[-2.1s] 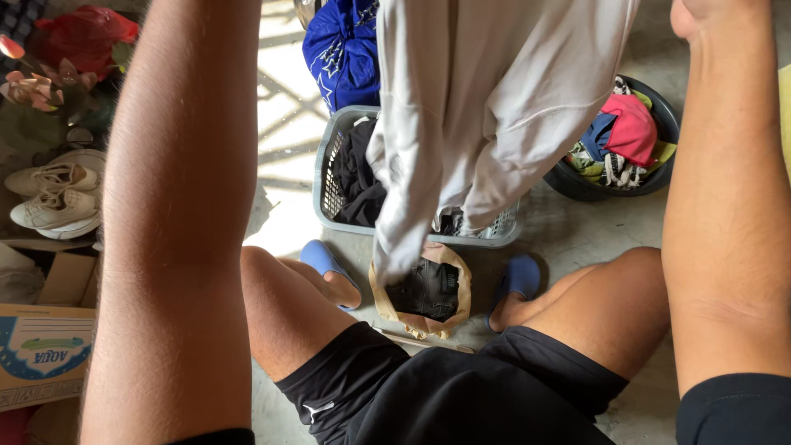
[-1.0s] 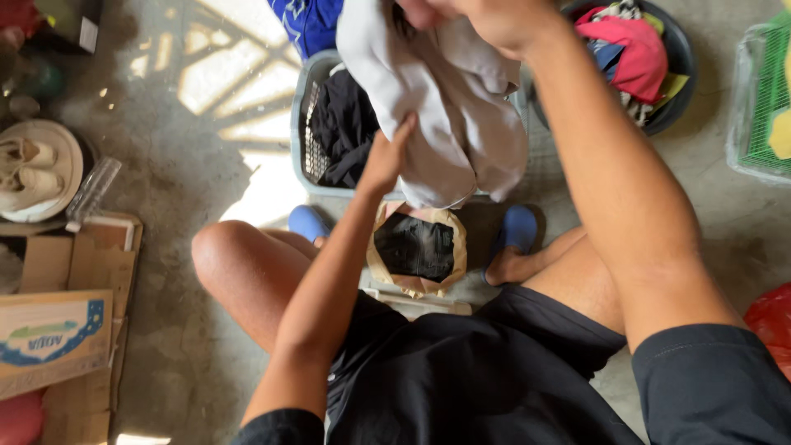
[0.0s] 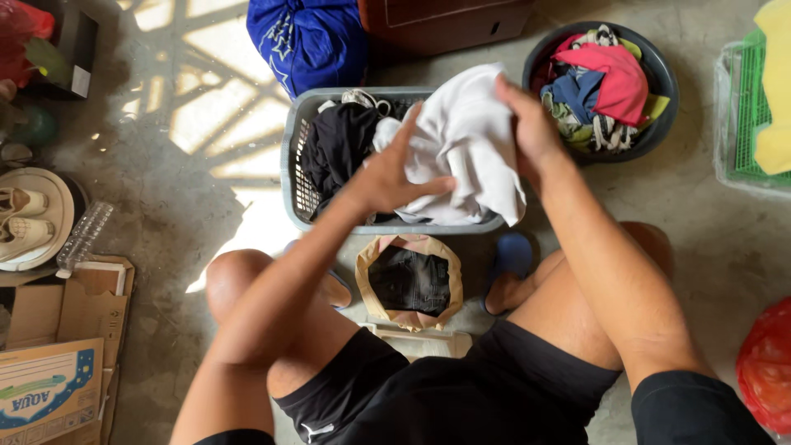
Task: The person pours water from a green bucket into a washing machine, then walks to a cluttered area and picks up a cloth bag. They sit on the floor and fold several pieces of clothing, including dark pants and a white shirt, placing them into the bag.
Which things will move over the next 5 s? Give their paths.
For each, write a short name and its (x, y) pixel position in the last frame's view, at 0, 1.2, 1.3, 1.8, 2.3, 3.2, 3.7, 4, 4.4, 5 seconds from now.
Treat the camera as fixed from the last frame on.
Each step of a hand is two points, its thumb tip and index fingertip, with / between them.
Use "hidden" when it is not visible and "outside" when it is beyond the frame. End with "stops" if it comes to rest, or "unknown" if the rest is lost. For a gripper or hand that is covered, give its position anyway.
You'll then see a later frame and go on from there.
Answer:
white long-sleeved sweatshirt: (460, 146) (464, 170) (470, 175) (480, 109) (466, 108) (425, 130) (497, 142) (437, 173) (453, 149) (459, 141)
left hand: (441, 181)/(410, 111) (523, 211)/(533, 203) (496, 185)/(505, 174) (356, 120)/(364, 130) (417, 129)/(412, 108) (396, 95)/(368, 72) (450, 190)/(453, 166) (436, 144)/(419, 126) (460, 177)/(455, 148) (447, 149)/(436, 138)
right hand: (500, 83)/(471, 90) (432, 194)/(421, 187) (427, 204)/(416, 196) (580, 61)/(575, 39) (441, 128)/(428, 112) (481, 122)/(474, 123) (550, 62)/(533, 66) (441, 131)/(433, 128) (472, 105)/(464, 80) (498, 94)/(493, 80)

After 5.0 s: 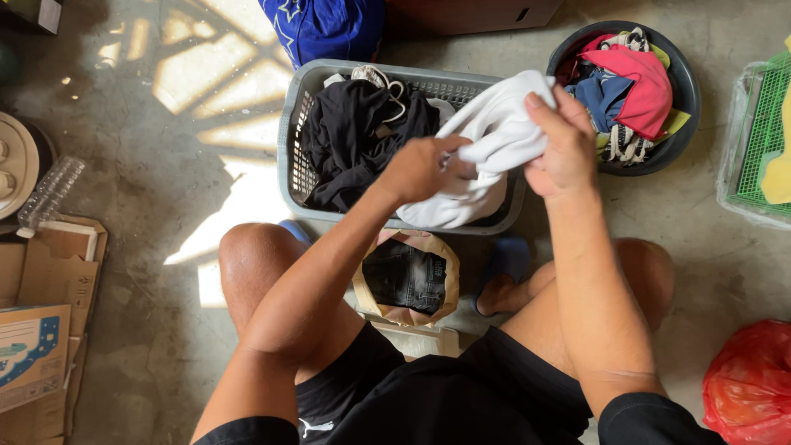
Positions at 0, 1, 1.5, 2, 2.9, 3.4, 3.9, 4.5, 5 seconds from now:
white long-sleeved sweatshirt: (484, 146) (478, 131) (456, 119) (366, 105) (458, 144) (433, 159) (484, 181) (435, 160) (424, 151)
left hand: (469, 153)/(458, 138) (466, 162)/(465, 117) (416, 167)/(400, 153) (283, 51)/(329, 38) (402, 129)/(391, 125) (476, 207)/(471, 200) (441, 199)/(428, 150) (427, 141)/(416, 157) (424, 163)/(416, 171)
right hand: (537, 101)/(533, 84) (509, 117)/(510, 117) (504, 112)/(504, 79) (444, 159)/(447, 144) (525, 87)/(524, 83) (437, 174)/(420, 164) (502, 175)/(498, 173) (463, 150)/(449, 146) (444, 186)/(451, 172)

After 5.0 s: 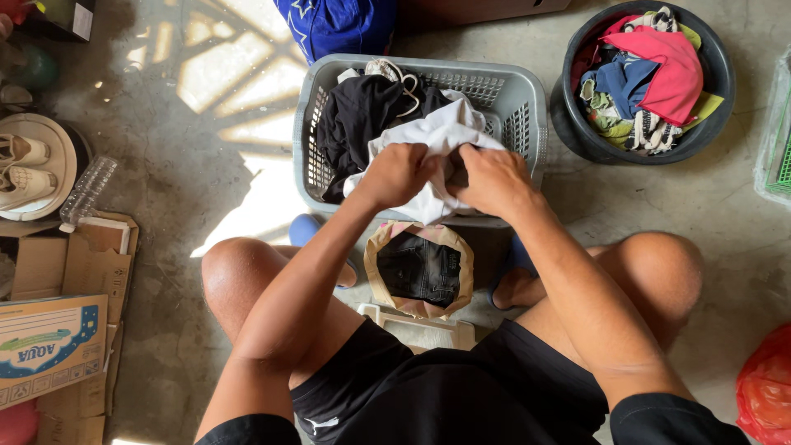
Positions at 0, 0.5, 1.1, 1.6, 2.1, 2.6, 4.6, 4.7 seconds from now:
white long-sleeved sweatshirt: (435, 146) (425, 158) (484, 133) (408, 152) (412, 156) (434, 165) (418, 154) (409, 163)
left hand: (435, 159)/(427, 167) (482, 228)/(472, 207) (391, 135)/(384, 113) (466, 131)/(470, 152) (453, 144)/(447, 160) (467, 178)/(460, 137) unknown
right hand: (456, 182)/(464, 167) (448, 187)/(434, 184) (698, 87)/(698, 69) (471, 157)/(472, 148) (472, 175)/(462, 174) (475, 186)/(459, 163) (383, 195)/(380, 184) (398, 143)/(396, 144)

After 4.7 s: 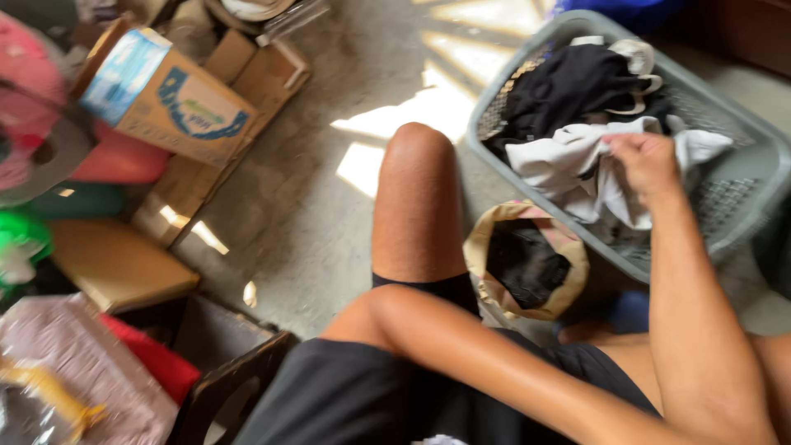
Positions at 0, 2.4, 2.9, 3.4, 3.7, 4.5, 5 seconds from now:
white long-sleeved sweatshirt: (603, 167) (747, 126) (739, 228) (646, 212) (687, 222) (637, 161) (632, 182)
right hand: (609, 141)/(604, 140) outside outside (697, 205)/(688, 197) (790, 218)/(766, 210) (655, 231)/(658, 206) (609, 239)/(606, 222)

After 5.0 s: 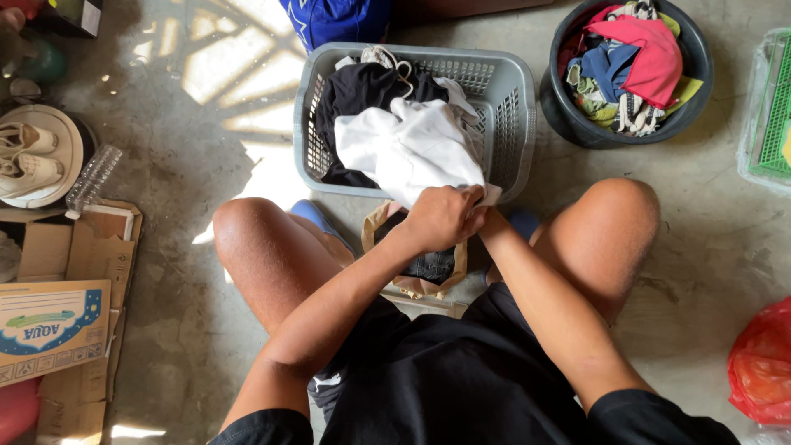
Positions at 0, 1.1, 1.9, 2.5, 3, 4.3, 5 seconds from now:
white long-sleeved sweatshirt: (410, 148) (405, 124) (397, 147) (413, 138) (403, 147) outside (439, 92)
left hand: (480, 212)/(474, 196) (310, 86)/(305, 76) (461, 177)/(445, 167) (447, 166)/(433, 153) (387, 139)/(395, 143) outside (429, 60)/(434, 20)
right hand: (433, 195)/(425, 184) (754, 78)/(746, 75) (474, 169)/(475, 174) (599, 97)/(620, 113) (598, 118)/(605, 121) outside outside

